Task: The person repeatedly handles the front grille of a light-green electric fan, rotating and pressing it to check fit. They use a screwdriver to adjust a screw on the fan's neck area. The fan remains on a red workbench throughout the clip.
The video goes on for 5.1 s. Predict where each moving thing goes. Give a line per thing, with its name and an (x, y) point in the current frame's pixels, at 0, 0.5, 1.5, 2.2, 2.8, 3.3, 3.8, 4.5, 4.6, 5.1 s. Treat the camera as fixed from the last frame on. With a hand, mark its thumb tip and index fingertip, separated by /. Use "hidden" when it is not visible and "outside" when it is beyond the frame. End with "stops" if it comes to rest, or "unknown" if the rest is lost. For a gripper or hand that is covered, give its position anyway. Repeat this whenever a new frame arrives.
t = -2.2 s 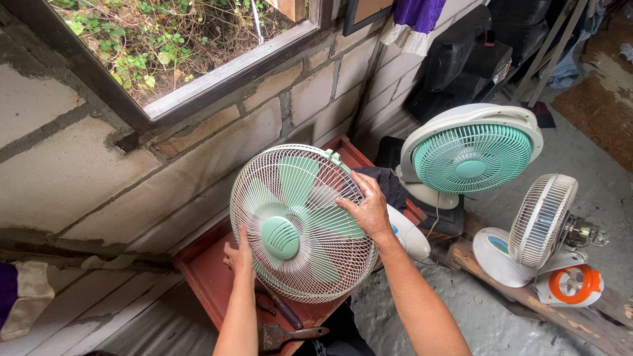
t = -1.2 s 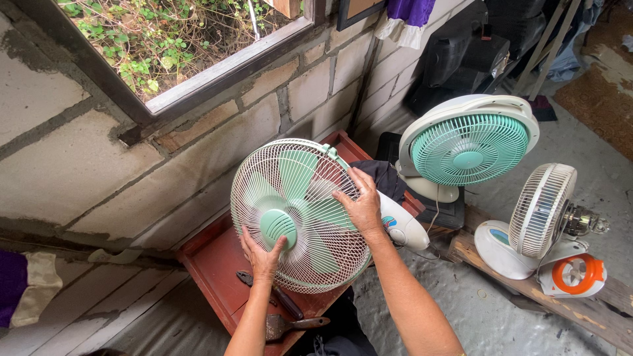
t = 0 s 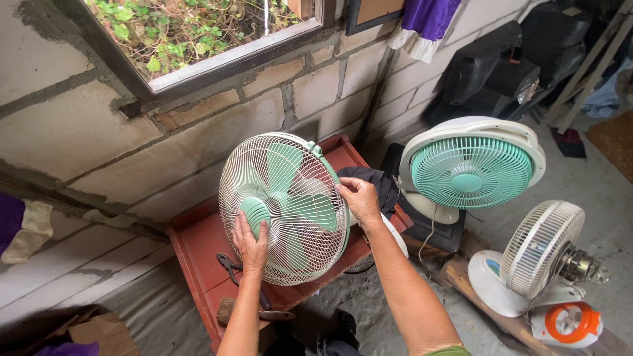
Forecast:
left hand: (268, 220)/(239, 208) (283, 222)/(239, 206) (266, 215)/(236, 209) (266, 216)/(237, 209) (268, 215)/(243, 208) (266, 221)/(240, 213) (265, 217)/(240, 210) stops

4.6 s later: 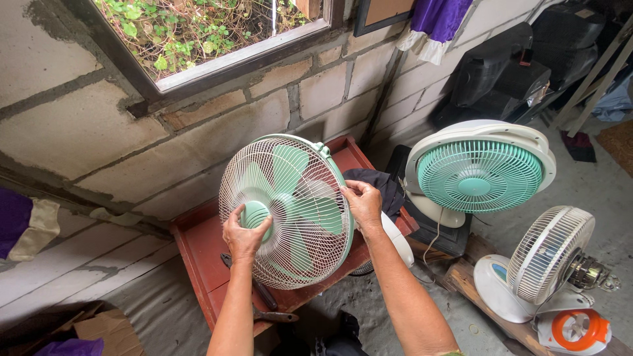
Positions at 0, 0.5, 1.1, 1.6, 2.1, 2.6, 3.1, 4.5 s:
right hand: (341, 188)/(343, 182) (344, 192)/(346, 187) (341, 189)/(344, 180) (341, 191)/(344, 183) (343, 195)/(343, 186) (344, 194)/(344, 183) (342, 193)/(343, 183) (340, 202)/(346, 181)

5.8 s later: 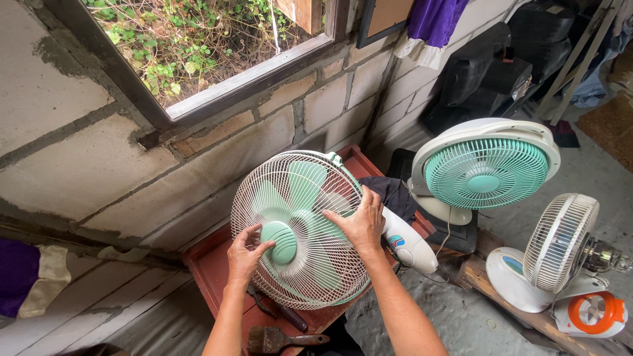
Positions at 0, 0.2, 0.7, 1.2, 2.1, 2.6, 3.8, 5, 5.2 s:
left hand: (273, 242)/(260, 225) (274, 246)/(245, 227) (273, 244)/(240, 235) (279, 242)/(242, 229) (299, 233)/(259, 225) (292, 222)/(255, 219) (293, 219)/(256, 218) (274, 248)/(248, 248) (273, 253)/(248, 255)
right hand: (323, 215)/(365, 185) (320, 217)/(366, 182) (319, 219)/(360, 178) (321, 216)/(360, 179) (346, 172)/(356, 157) (329, 157)/(332, 157) (327, 164)/(329, 158) (321, 223)/(346, 183) (320, 224)/(345, 184)

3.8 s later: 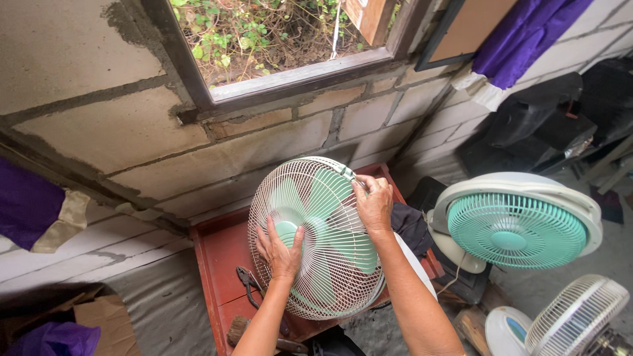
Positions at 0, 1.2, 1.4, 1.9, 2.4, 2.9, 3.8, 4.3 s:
left hand: (304, 230)/(267, 217) (277, 251)/(252, 243) (275, 255)/(251, 250) (271, 277)/(250, 285) (269, 278)/(259, 287) (266, 278)/(269, 281) (258, 264)/(265, 272) (265, 264)/(271, 271)
right hand: (353, 183)/(356, 178) (332, 243)/(368, 209) (330, 243)/(366, 210) (329, 239)/(367, 207) (331, 238)/(369, 205) (329, 238)/(367, 206) (329, 242)/(374, 212) (330, 243)/(374, 209)

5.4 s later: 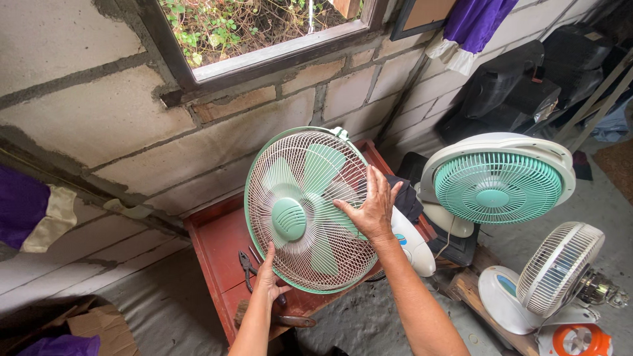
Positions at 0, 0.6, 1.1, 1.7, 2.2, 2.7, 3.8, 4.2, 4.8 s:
left hand: (271, 244)/(276, 254) (269, 247)/(275, 257) (268, 248)/(270, 260) (269, 244)/(273, 254) (267, 246)/(272, 256) (267, 244)/(268, 257) (268, 244)/(267, 257) (269, 245)/(254, 254) (257, 242)/(252, 247)
right hand: (333, 205)/(369, 166) (331, 206)/(365, 168) (335, 207)/(368, 171) (339, 206)/(372, 170) (337, 205)/(369, 169) (337, 201)/(371, 168) (369, 182)/(375, 170) (383, 191)/(384, 179) (387, 196)/(386, 187)

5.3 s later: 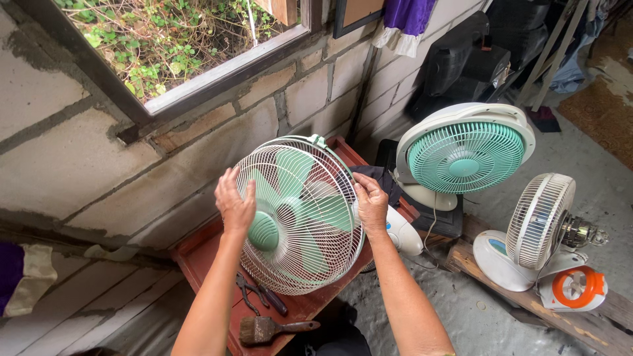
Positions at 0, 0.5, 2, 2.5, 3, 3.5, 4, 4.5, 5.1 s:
left hand: (254, 182)/(238, 169) (289, 145)/(286, 130) (284, 140)/(282, 137) (276, 138)/(273, 138) (274, 137)/(271, 139) (275, 140)/(272, 141) (272, 139)/(268, 135) (268, 204)/(245, 193) (279, 224)/(242, 215)
right hand: (356, 184)/(354, 174) (351, 181)/(349, 167) (322, 155)/(323, 150) (321, 154)/(323, 150) (326, 161)/(327, 152) (328, 159)/(329, 152) (330, 161)/(331, 153) stops

